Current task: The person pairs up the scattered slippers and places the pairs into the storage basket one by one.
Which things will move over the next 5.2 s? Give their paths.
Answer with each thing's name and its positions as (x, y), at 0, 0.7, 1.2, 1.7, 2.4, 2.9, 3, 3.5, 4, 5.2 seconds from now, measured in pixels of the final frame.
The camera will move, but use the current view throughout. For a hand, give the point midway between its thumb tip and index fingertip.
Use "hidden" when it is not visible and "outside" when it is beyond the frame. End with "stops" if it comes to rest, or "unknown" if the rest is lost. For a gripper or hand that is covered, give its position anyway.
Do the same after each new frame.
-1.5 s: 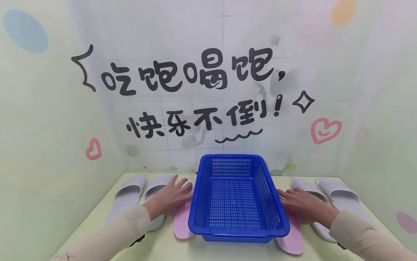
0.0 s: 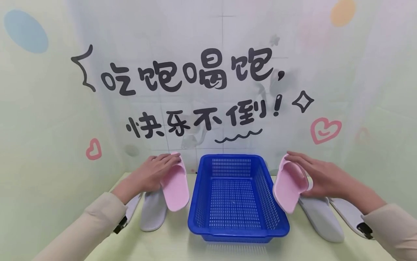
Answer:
pink slipper: (174, 181) (198, 168) (206, 169) (208, 173) (207, 175) (207, 175) (207, 175) (209, 175) (211, 177) (217, 180)
pink slipper: (291, 183) (274, 174) (266, 172) (265, 172) (267, 175) (265, 176) (264, 176) (263, 175) (262, 176) (259, 179)
left hand: (166, 170) (182, 168) (189, 169) (192, 173) (191, 176) (192, 175) (192, 176) (193, 177) (197, 179) (203, 183)
right hand: (286, 176) (273, 170) (269, 170) (267, 172) (266, 176) (267, 177) (266, 177) (264, 177) (262, 177) (255, 180)

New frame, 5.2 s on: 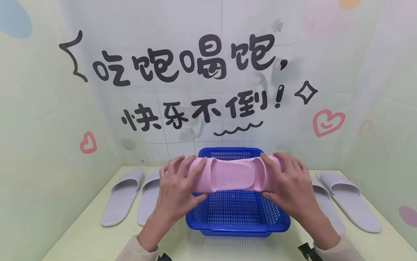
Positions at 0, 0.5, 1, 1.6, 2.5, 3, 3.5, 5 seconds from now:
pink slipper: (216, 175) (219, 176) (220, 176) (221, 176) (222, 177) stops
pink slipper: (260, 174) (258, 175) (257, 174) (255, 173) (254, 175) (253, 176) (252, 176) (250, 178)

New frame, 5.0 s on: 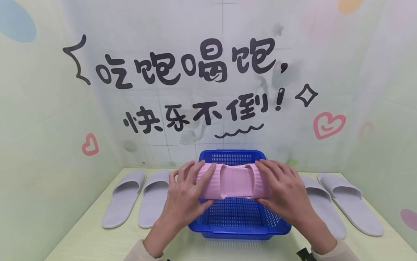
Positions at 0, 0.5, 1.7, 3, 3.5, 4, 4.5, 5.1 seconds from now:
pink slipper: (251, 181) (250, 181) (249, 182) (247, 182) (246, 183) (245, 185) stops
left hand: (209, 184) (211, 185) (213, 185) (215, 188) (216, 189) (217, 190) stops
right hand: (251, 182) (250, 182) (249, 183) (247, 184) (246, 185) (244, 186) stops

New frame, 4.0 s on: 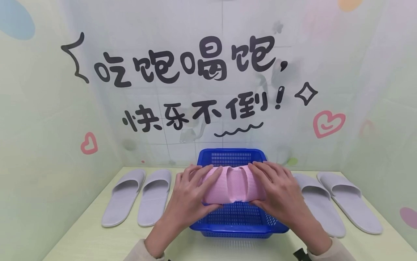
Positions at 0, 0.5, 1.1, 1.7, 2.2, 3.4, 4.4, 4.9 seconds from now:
pink slipper: (229, 184) (229, 185) (229, 186) (229, 186) (230, 187) (231, 189) (230, 187) (236, 170)
pink slipper: (244, 183) (243, 184) (242, 185) (242, 186) (241, 187) (240, 189) (241, 196) (244, 180)
left hand: (216, 189) (217, 188) (218, 189) (219, 189) (220, 190) (221, 192) (217, 188) (201, 173)
right hand: (243, 185) (242, 185) (242, 187) (240, 187) (240, 188) (236, 192) (239, 197) (237, 178)

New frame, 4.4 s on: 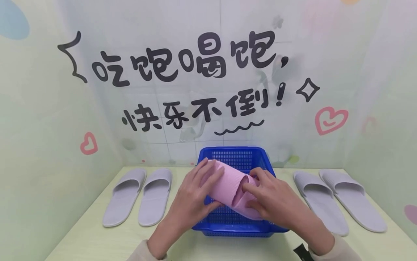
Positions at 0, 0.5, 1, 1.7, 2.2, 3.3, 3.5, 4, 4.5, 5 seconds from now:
pink slipper: (231, 186) (231, 168) (226, 177) (216, 187) (220, 190) stops
pink slipper: (242, 195) (244, 179) (235, 187) (221, 196) stops
light gray slipper: (156, 196) (156, 196) (156, 196) (156, 196) (156, 196) (155, 198) (155, 199) (160, 209) (162, 208) (164, 188)
light gray slipper: (320, 202) (320, 202) (320, 202) (320, 202) (320, 202) (322, 205) (322, 207) (307, 216) (306, 218) (308, 206)
left hand: (217, 188) (201, 172) (201, 185) (200, 184) (201, 184) (155, 184) (154, 188) (155, 197) (157, 194) (152, 176)
right hand: (240, 197) (237, 177) (221, 178) (214, 189) (216, 176) (296, 187) (298, 189) (303, 199) (301, 201) (306, 189)

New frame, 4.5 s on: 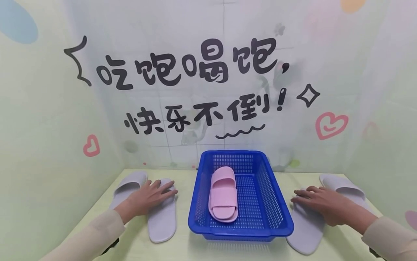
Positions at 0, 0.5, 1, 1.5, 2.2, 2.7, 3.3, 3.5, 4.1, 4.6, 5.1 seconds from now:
light gray slipper: (163, 210) (166, 191) (181, 171) (207, 167) (212, 173) (214, 176) (217, 177) (217, 178) (218, 178) (221, 180) (224, 182)
light gray slipper: (308, 221) (310, 209) (311, 182) (281, 173) (276, 175) (276, 177) (274, 177) (272, 178) (269, 179) (267, 179) (266, 182)
left hand: (158, 197) (154, 178) (169, 168) (189, 168) (189, 174) (193, 177) (196, 179) (196, 179) (199, 180) (202, 183) (206, 185)
right hand: (301, 205) (307, 193) (311, 175) (284, 171) (277, 174) (275, 177) (273, 177) (272, 178) (268, 179) (266, 180) (262, 182)

